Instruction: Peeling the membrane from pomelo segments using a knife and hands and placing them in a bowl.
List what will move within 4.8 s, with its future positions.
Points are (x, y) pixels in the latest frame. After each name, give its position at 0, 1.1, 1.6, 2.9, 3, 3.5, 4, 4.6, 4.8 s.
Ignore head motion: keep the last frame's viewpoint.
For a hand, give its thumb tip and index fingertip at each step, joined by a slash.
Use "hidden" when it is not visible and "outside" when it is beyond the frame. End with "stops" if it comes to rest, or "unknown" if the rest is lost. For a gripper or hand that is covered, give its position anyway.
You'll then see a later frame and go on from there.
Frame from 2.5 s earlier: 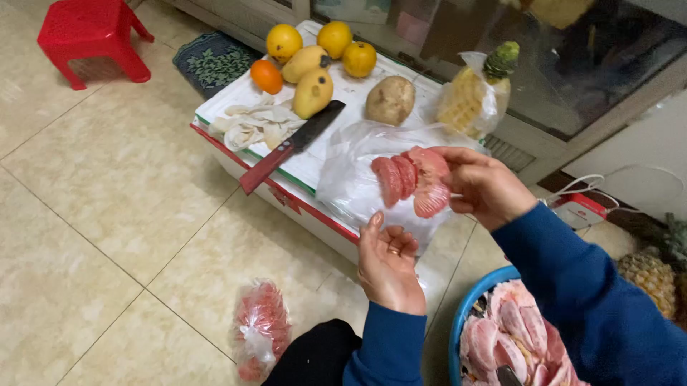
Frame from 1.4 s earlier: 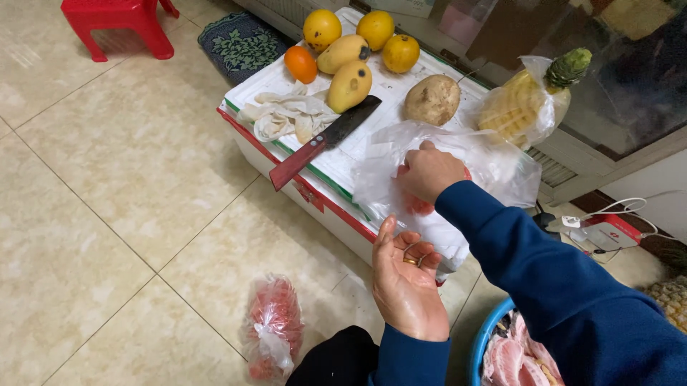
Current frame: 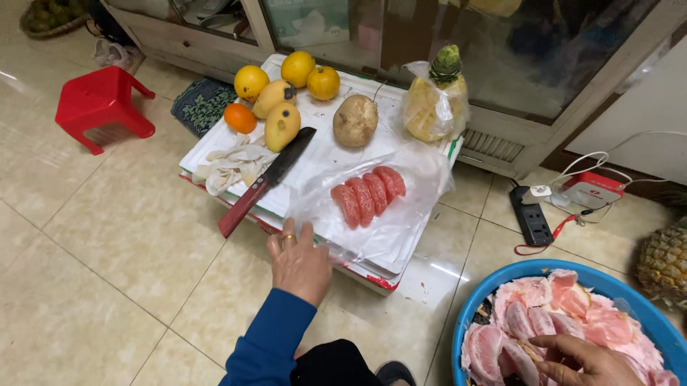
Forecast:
left hand: (325, 261)/(320, 262) (283, 214)/(263, 164) (300, 231)/(260, 177) (319, 216)/(328, 202) stops
right hand: (539, 362)/(530, 342) (539, 385)/(533, 360) (523, 384)/(517, 359) (342, 207)/(342, 202) (345, 207)/(347, 202) (350, 204)/(351, 198) (350, 202)/(351, 193) (352, 205)/(353, 196) (344, 211)/(343, 196)

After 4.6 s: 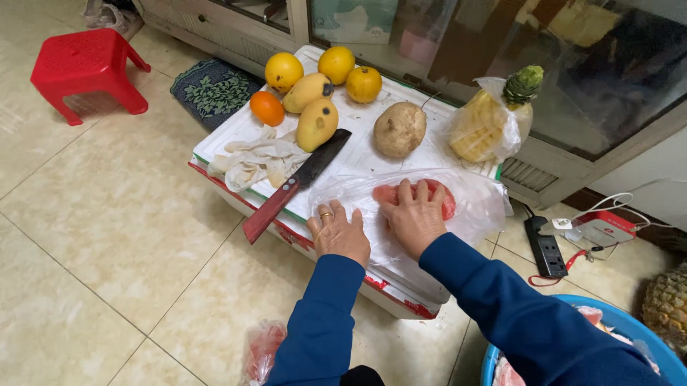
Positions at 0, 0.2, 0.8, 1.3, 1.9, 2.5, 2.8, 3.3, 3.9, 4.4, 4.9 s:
pomelo segment with pale seam: hidden hidden hidden hidden hidden outside outside (520, 382) (625, 364) (630, 355) (647, 361)
left hand: (351, 230)/(355, 212) (354, 227)/(357, 212) (356, 228)/(357, 211) (356, 227)/(358, 211) (364, 214)/(370, 196) (572, 296)/(589, 263) (525, 372)/(512, 353) (522, 376)/(521, 365) (653, 347)/(631, 321) (640, 325)/(630, 328) (664, 328)/(653, 324)
right hand: (390, 219)/(390, 210) (383, 226)/(381, 209) (389, 198)/(391, 200) (389, 201)/(391, 200) (530, 252)/(517, 227) outside outside outside outside outside outside

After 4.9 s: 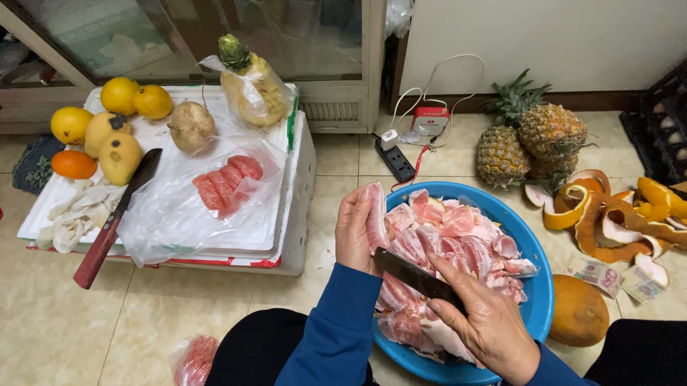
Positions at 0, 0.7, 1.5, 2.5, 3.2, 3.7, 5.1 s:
small knife with brown handle: (429, 285) (421, 283) (440, 268) (399, 260) (439, 251) (416, 276) (434, 263)
pomelo segment with pale seam: (376, 219) (380, 224) (385, 240) (391, 229) (382, 243) (388, 235) (384, 250)
left hand: (366, 192)/(370, 192) (376, 200)/(375, 202) (386, 212)/(383, 216) (395, 215)/(396, 216) (376, 214)/(381, 216) (379, 213)/(383, 215) (381, 216)/(391, 210)
right hand: (433, 305)/(433, 256) (427, 307)/(423, 258) (450, 292)/(434, 260) (407, 287)/(401, 238) (454, 282)/(437, 244) (417, 299)/(418, 239) (440, 285)/(435, 226)

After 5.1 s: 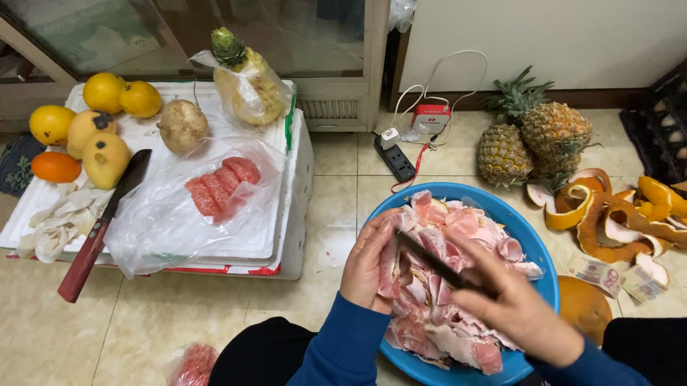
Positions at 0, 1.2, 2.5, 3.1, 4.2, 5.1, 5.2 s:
small knife with brown handle: (444, 271) (422, 247) (432, 255) (415, 245) (437, 250) (447, 326) (447, 326)
pomelo segment with pale seam: (391, 257) (401, 266) (392, 264) (398, 270) (391, 268) (372, 252) (372, 254)
left hand: (388, 222)/(398, 215) (397, 230)/(397, 224) (391, 225)/(399, 212) (392, 225)/(395, 212) (391, 230)/(396, 226) (363, 223)/(372, 220) (362, 223)/(371, 220)
right hand: (453, 296)/(444, 232) (436, 270)/(417, 237) (436, 282)/(419, 225) (414, 273)/(411, 218) (432, 265)/(434, 243) outside outside

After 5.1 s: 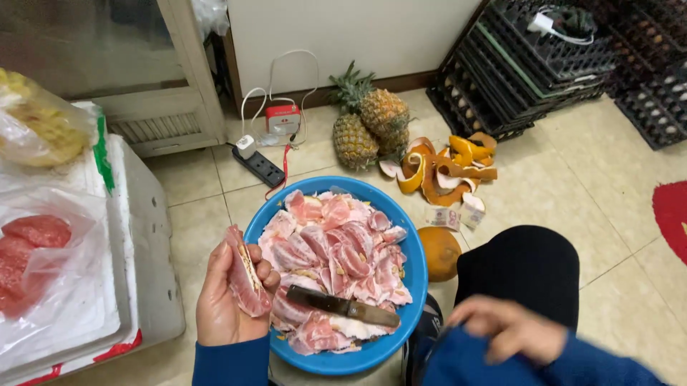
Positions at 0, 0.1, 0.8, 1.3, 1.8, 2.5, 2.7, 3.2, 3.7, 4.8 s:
pomelo segment with pale seam: (246, 273) (247, 275) (259, 271) (341, 273) (359, 275) (357, 279) (362, 281) (360, 263) (354, 268) (315, 271)
left hand: (227, 246)/(236, 240) (226, 246)/(236, 240) (243, 242)/(254, 231) (323, 238)/(327, 234) (344, 241)/(346, 238) (330, 245)/(338, 244) (340, 244)/(351, 239) (363, 251)/(355, 231) (342, 255)/(341, 232) (282, 257)/(289, 225)
right hand: (492, 365)/(451, 324) (528, 340)/(491, 292) (487, 366)/(478, 362) (362, 270)/(354, 251) (375, 269)/(367, 256) (374, 281)/(370, 264) (369, 260)/(375, 260) (361, 246)/(376, 260) (370, 249)/(378, 259) (357, 266)/(356, 268)

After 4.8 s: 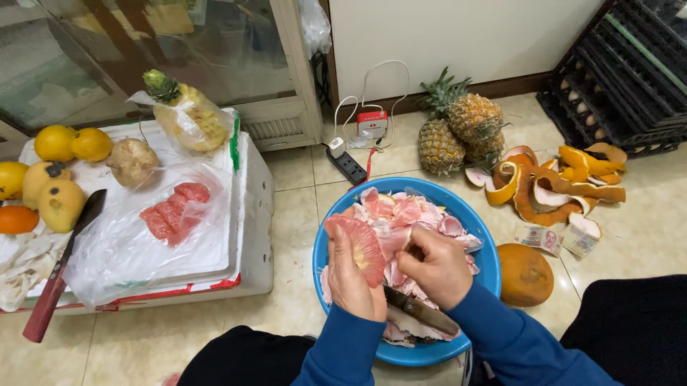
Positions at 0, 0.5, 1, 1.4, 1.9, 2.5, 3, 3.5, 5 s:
pomelo segment with pale seam: (360, 248) (360, 250) (377, 253) (368, 254) (369, 241) (396, 244) (392, 242) (394, 241) (390, 248)
thin translucent pomelo membrane: (395, 242) (392, 246) (404, 219) (443, 232) hidden hidden hidden hidden hidden
left hand: (331, 228)/(346, 208) (351, 224)/(352, 212) (372, 226)/(383, 215) (359, 228)/(376, 216) (373, 223)/(365, 208) (385, 235)/(381, 217) (376, 233)/(380, 217) (378, 235)/(374, 219) (375, 236)/(381, 221)
right hand: (405, 256)/(403, 257) (393, 250)/(390, 248) (414, 221)/(417, 219) (455, 224)/(454, 228) (416, 250)/(412, 224) (417, 229)/(410, 199) (408, 238)/(405, 211) (411, 234)/(405, 213) (401, 240)/(407, 232)

